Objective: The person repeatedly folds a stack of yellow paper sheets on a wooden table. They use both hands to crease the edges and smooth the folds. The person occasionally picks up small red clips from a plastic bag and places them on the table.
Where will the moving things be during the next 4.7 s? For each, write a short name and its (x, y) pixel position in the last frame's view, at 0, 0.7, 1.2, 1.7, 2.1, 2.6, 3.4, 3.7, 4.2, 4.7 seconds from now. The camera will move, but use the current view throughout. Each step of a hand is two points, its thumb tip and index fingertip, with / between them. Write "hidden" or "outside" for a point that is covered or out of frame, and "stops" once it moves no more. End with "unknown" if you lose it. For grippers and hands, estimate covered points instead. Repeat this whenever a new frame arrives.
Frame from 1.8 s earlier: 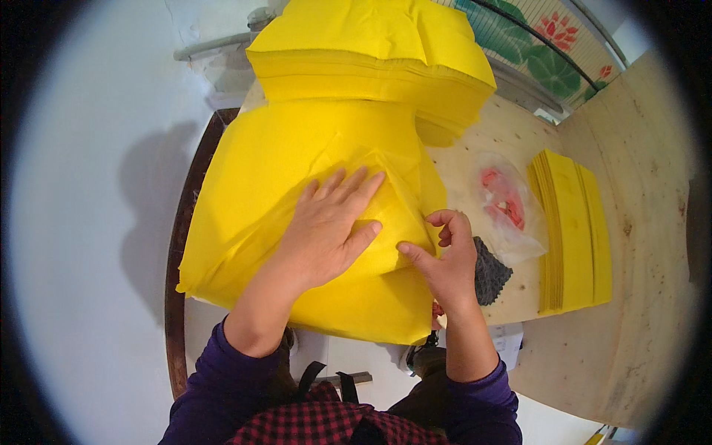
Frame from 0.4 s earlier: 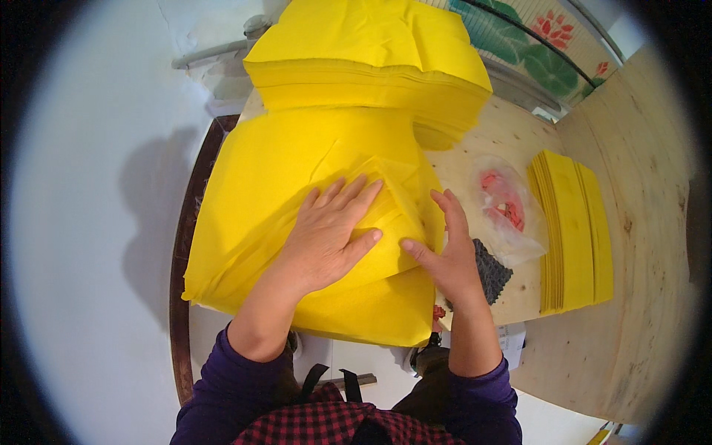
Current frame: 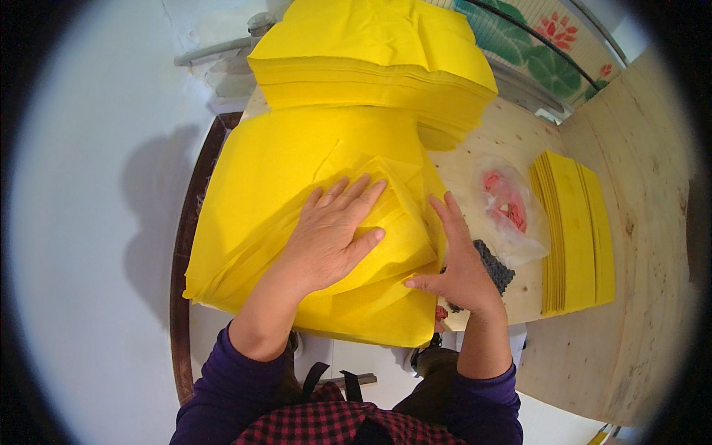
right hand: (409, 273)/(434, 202) (406, 264)/(431, 197) (402, 249)/(430, 192) (409, 243)/(438, 190) (407, 261)/(433, 194) (407, 241)/(436, 192) (412, 243)/(438, 192) (404, 248)/(430, 193) (444, 253)/(456, 207) (530, 215)/(529, 213)

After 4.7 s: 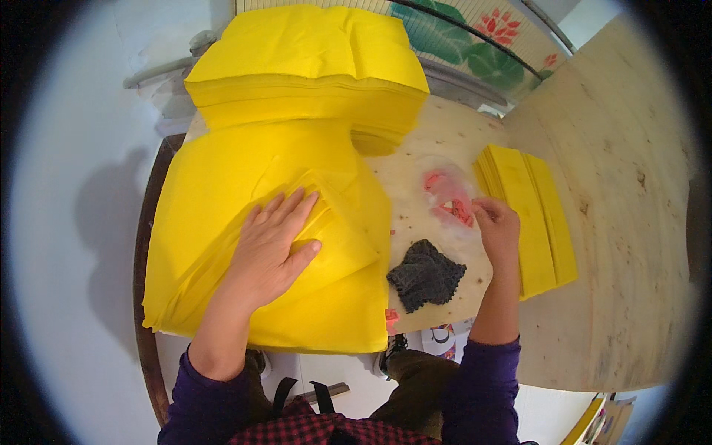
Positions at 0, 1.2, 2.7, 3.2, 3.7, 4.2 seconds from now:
right hand: (475, 209)/(473, 207) (460, 199)/(459, 196) (397, 306)/(397, 303) (394, 313)/(395, 309) (402, 326)/(387, 313) (407, 331)/(388, 319)

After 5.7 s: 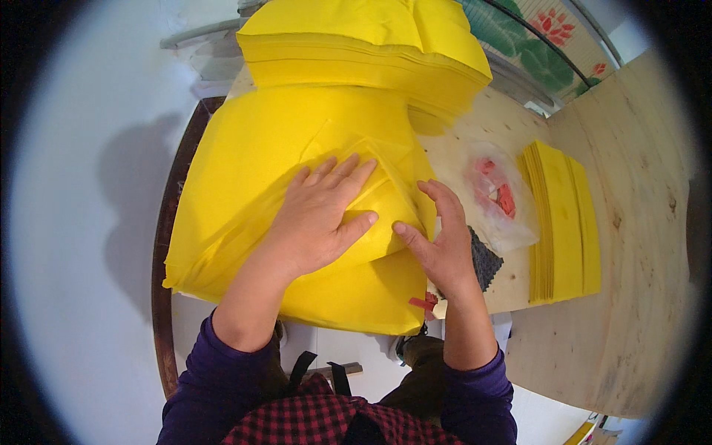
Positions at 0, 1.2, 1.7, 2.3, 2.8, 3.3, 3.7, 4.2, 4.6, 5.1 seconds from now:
dark gray cloth: (482, 261) (464, 263) (462, 265) (483, 262) stops
right hand: (397, 229)/(425, 187) (444, 253)/(451, 248) (451, 245)/(458, 246) (405, 223)/(429, 183) (400, 257)/(421, 190) (394, 228)/(416, 181) (406, 253)/(425, 184) (394, 240)/(418, 183) (396, 223)/(419, 178) (400, 243)/(423, 180)

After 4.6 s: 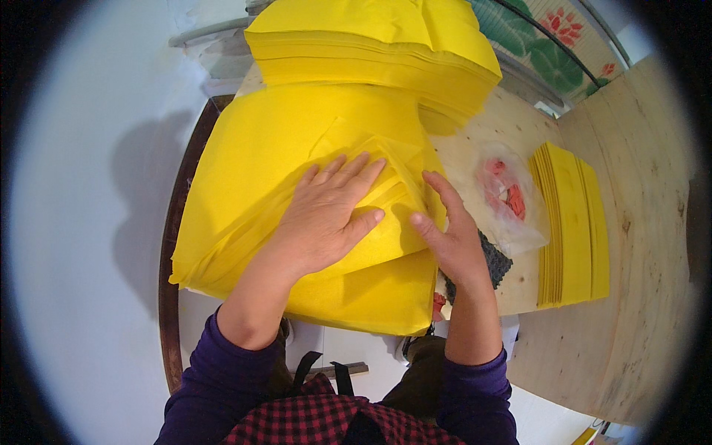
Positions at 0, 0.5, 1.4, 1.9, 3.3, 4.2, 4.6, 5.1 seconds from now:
dark gray cloth: (492, 263) (492, 263) (492, 263) (492, 263) (492, 263) (492, 263) (492, 263) (465, 271)
right hand: (405, 223)/(429, 177) (409, 243)/(432, 180) (401, 227)/(432, 175) (405, 227)/(434, 177) (402, 233)/(431, 179) (405, 230)/(430, 179) (403, 233)/(429, 180) (458, 258)/(462, 238)

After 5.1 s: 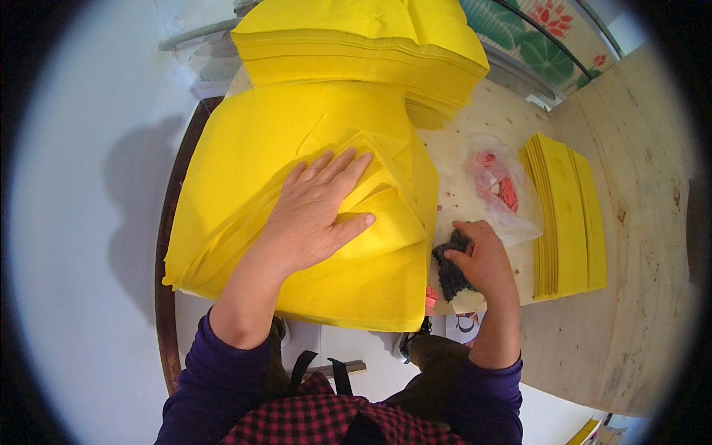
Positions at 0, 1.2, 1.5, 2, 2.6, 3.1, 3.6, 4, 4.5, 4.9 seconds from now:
dark gray cloth: (457, 265) (483, 255) stops
left hand: (367, 218)/(360, 154) (370, 214)/(361, 154) (366, 208)/(360, 155) (364, 207)/(362, 157) (360, 215)/(365, 155) (336, 240)/(322, 177) (330, 229)/(324, 178) unknown
right hand: (451, 252)/(455, 233) (427, 221)/(437, 217) (397, 216)/(418, 201) (411, 249)/(423, 197) (395, 215)/(414, 178) (393, 212)/(411, 177) (394, 224)/(415, 182) (397, 233)/(418, 182) (390, 216)/(417, 172) (390, 245)/(414, 181)

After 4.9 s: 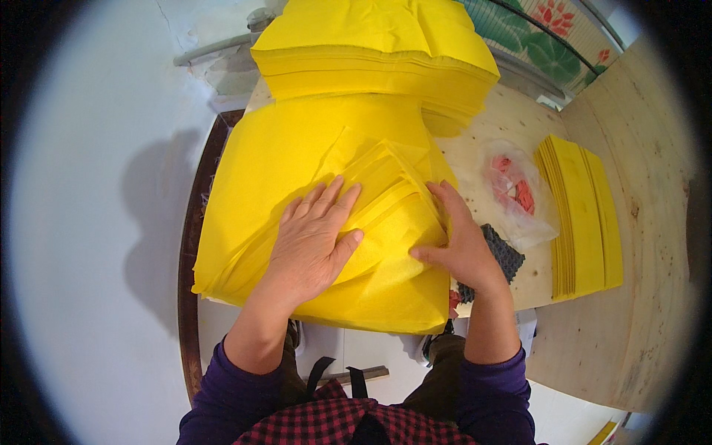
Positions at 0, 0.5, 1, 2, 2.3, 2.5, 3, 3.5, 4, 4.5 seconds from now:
right hand: (414, 251)/(434, 188) (416, 235)/(443, 180) (415, 225)/(443, 178) (417, 243)/(447, 179) (422, 231)/(452, 174) (414, 226)/(445, 177) (422, 257)/(448, 181) (415, 237)/(444, 179) (420, 225)/(449, 178) (430, 249)/(452, 185)

